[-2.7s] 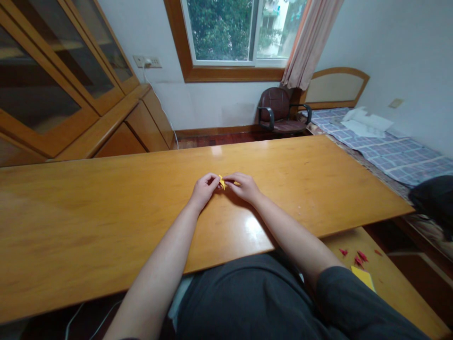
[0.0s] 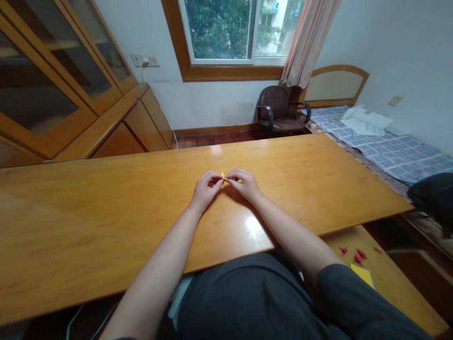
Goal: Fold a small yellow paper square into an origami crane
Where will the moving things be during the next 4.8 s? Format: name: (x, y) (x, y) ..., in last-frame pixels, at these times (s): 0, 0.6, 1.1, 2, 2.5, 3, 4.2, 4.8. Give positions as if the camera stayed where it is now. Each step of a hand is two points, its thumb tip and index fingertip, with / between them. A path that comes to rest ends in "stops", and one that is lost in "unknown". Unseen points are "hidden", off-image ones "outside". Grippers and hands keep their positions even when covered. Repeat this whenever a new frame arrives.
right hand: (226, 179)/(225, 180) (225, 178)/(226, 180) (224, 178)/(227, 179) (225, 177)/(228, 178) (226, 178)/(227, 179) (225, 179)/(228, 179) (225, 177)/(228, 177) (226, 177)/(229, 171)

